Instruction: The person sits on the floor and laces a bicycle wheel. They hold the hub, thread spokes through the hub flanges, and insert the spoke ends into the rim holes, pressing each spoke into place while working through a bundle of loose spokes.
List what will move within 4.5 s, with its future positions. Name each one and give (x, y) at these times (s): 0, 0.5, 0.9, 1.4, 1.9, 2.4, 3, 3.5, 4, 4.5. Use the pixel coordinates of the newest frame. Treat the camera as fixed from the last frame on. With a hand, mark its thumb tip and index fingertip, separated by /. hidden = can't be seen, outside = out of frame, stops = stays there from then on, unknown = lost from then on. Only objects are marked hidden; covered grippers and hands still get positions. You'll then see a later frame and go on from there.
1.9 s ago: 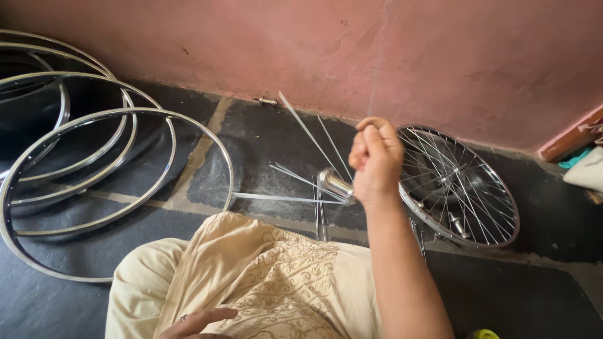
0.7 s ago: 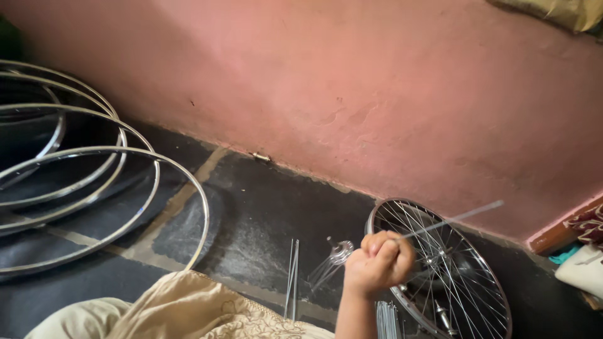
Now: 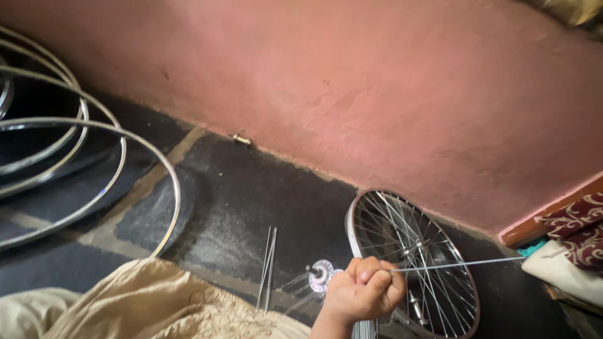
left hand: (375, 263)/(380, 263) (362, 260)/(360, 256) (358, 256)/(356, 252) (365, 258)/(363, 254) (370, 264)/(369, 259) (364, 256)/(362, 251) (363, 257)/(361, 251) (366, 258)/(365, 253) (367, 260)/(365, 260) (103, 330)/(87, 316)
right hand: (385, 270)/(385, 266) (383, 274)/(377, 269) (376, 274)/(372, 269) (379, 276)/(374, 271) (423, 259)/(412, 249) (390, 271)/(382, 262) (384, 273)/(378, 266) (387, 265)/(381, 262) (400, 264)/(395, 266) (402, 268)/(394, 270)

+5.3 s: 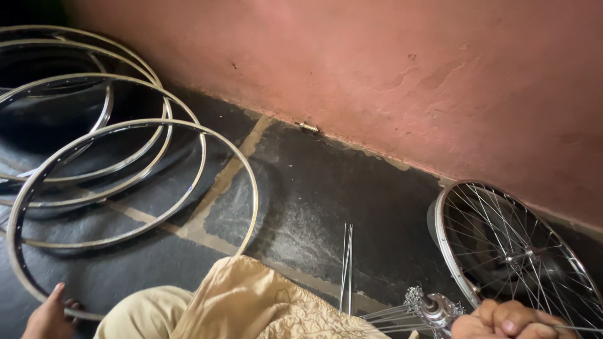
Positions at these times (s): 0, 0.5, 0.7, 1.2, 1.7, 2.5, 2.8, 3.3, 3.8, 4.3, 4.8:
steel wheel hub with threaded spokes: (436, 312) (422, 302) (422, 302) (420, 300) (423, 303) (402, 303) (409, 317) outside (373, 338) (365, 335) (345, 319)
silver bicycle rim: (132, 218) (131, 188) (147, 148) (264, 115) (326, 163) (360, 202) (354, 211) (327, 199) (330, 212) (331, 216) (338, 219)
left hand: (66, 271)/(70, 283) (41, 224)/(51, 232) (69, 160)/(70, 163) (250, 88)/(233, 56) (332, 143)/(313, 100) (363, 252)/(373, 179) (331, 316)/(335, 231) (340, 232)/(341, 161) (335, 257)/(333, 215) (335, 257)/(331, 208) (345, 258)/(349, 206)
right hand: (530, 310)/(521, 313) (516, 310)/(509, 307) (508, 306)/(507, 309) (497, 301)/(501, 301) (489, 306)/(495, 302) (435, 295)/(440, 286) (432, 300)/(437, 290) (413, 291)/(417, 279) (385, 276)/(384, 265) (376, 274)/(372, 263) (361, 263)/(359, 249)

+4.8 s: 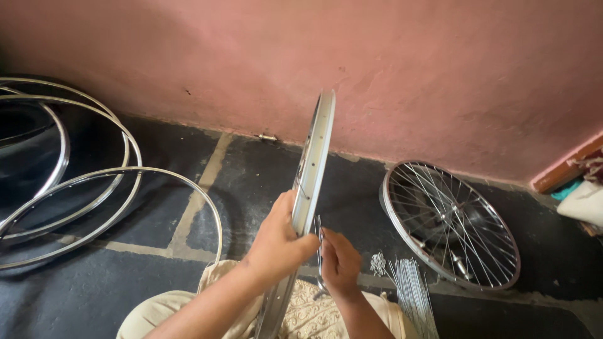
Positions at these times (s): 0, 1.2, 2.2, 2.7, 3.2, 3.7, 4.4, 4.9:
steel wheel hub with threaded spokes: (322, 285) (312, 240) (316, 241) (320, 243) (320, 256) (320, 253) (320, 253) (315, 260)
silver bicycle rim: (303, 209) (297, 185) (306, 191) (319, 189) (320, 195) (317, 194) (317, 198) (315, 205)
left hand: (311, 234)/(308, 196) (299, 205)/(302, 194) (318, 217)/(323, 203) (330, 212)/(330, 202) (332, 222)/(332, 214) (326, 227)/(328, 218) (327, 227)/(328, 217) (331, 227)/(329, 218)
right hand: (327, 240)/(324, 230) (395, 298)/(397, 294) (379, 273)/(377, 269) (382, 270)/(384, 268) (372, 281)/(375, 271) (370, 289)/(367, 277) (368, 236)/(368, 232) (340, 171)/(344, 165)

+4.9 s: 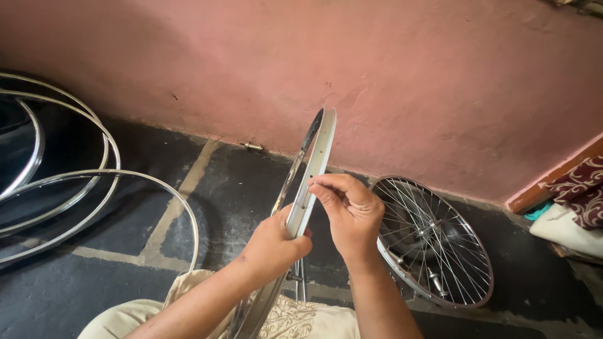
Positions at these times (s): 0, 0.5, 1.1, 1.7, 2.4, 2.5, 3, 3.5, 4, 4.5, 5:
steel wheel hub with threaded spokes: (287, 275) (290, 280) (292, 291) (286, 282) (282, 280) (281, 278) (280, 270) (279, 262) (276, 269) (273, 269) (256, 255)
silver bicycle rim: (290, 218) (286, 224) (289, 226) (283, 222) (281, 221) (280, 221) (282, 217) (286, 207) (287, 208) (286, 207) (268, 199)
small metal spoke nipple: (310, 183) (305, 189) (299, 195) (299, 192) (292, 193) (290, 188) (292, 183) (296, 172) (301, 180) (299, 181) hidden
left hand: (305, 241)/(304, 231) (306, 245)/(305, 234) (310, 251)/(306, 240) (301, 247)/(302, 228) (293, 245)/(295, 230) (292, 244)/(295, 226) (293, 238)/(294, 220) (296, 224)/(295, 211) (295, 227)/(293, 212) (292, 227)/(291, 212) (273, 205)/(273, 196)
right hand: (315, 185)/(319, 179) (309, 192)/(312, 187) (300, 194)/(334, 176) (295, 198)/(331, 168) (288, 196)/(328, 163) (289, 197)/(325, 163) (312, 212)/(344, 189) (281, 276)/(283, 270) (286, 273)/(283, 259) (280, 256)/(281, 251) (259, 268)/(257, 260)

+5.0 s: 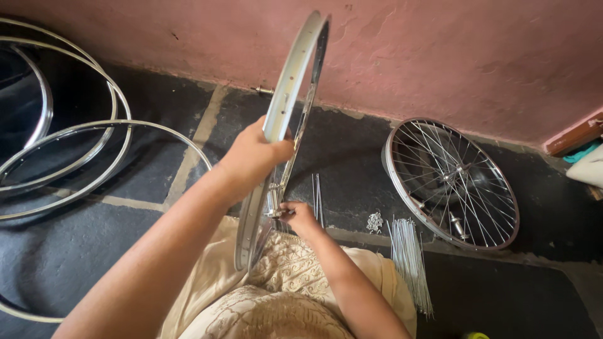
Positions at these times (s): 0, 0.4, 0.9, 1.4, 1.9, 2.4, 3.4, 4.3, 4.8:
steel wheel hub with threaded spokes: (274, 200) (291, 158) (303, 151) (311, 174) (314, 166) (315, 167) (318, 170) (282, 180) (297, 177)
silver bicycle rim: (283, 141) (280, 122) (291, 130) (291, 158) (293, 162) (294, 162) (295, 160) (278, 147) (283, 147)
left hand: (289, 147)/(289, 138) (291, 83)/(264, 48) (296, 179)/(292, 141) (293, 218)/(296, 167) (289, 219)/(289, 177) (290, 226)/(291, 184) (290, 223)/(288, 183) (271, 218)/(281, 190) (266, 225)/(278, 199)
right hand: (279, 212)/(276, 205) (296, 175)/(293, 180) (311, 187)/(304, 185) (314, 199)/(308, 199) (316, 177)/(315, 173) (316, 177)/(315, 175) (319, 178)/(317, 175) (360, 199)/(361, 196) (370, 237)/(375, 232)

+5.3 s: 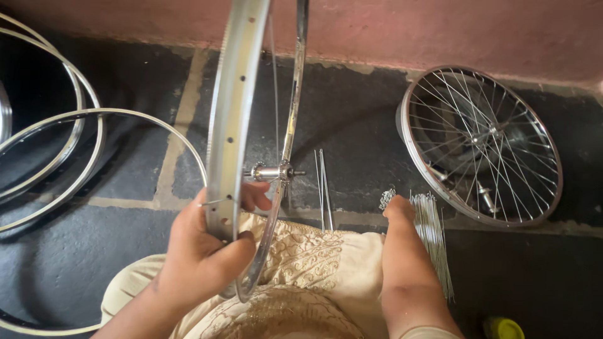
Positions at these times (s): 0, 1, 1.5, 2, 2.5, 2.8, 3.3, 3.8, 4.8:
steel wheel hub with threaded spokes: (271, 173) (280, 180) (282, 182) (285, 182) (288, 183) (289, 186) (284, 188) (288, 194) (287, 186)
silver bicycle rim: (253, 141) (265, 147) (268, 146) (268, 151) (267, 152) (268, 155) (271, 151) (266, 153) (270, 147)
small metal spoke nipple: hidden hidden hidden hidden (231, 209) (243, 202) (242, 202) (237, 209) (254, 195)
left hand: (243, 238)/(253, 201) (276, 218)/(277, 198) (278, 215)/(277, 198) (279, 216)/(278, 197) (282, 215)/(282, 189) (286, 217)/(284, 189) (284, 217)/(282, 193) (282, 220)/(281, 197) (276, 233)/(279, 207)
right hand: (385, 211)/(393, 206) (264, 198)/(228, 188) (271, 199)/(230, 188) (253, 214)/(226, 201) (235, 223)/(239, 182) (242, 209)/(276, 163) (245, 213)/(274, 167) (237, 214)/(269, 175) (309, 193)/(328, 176)

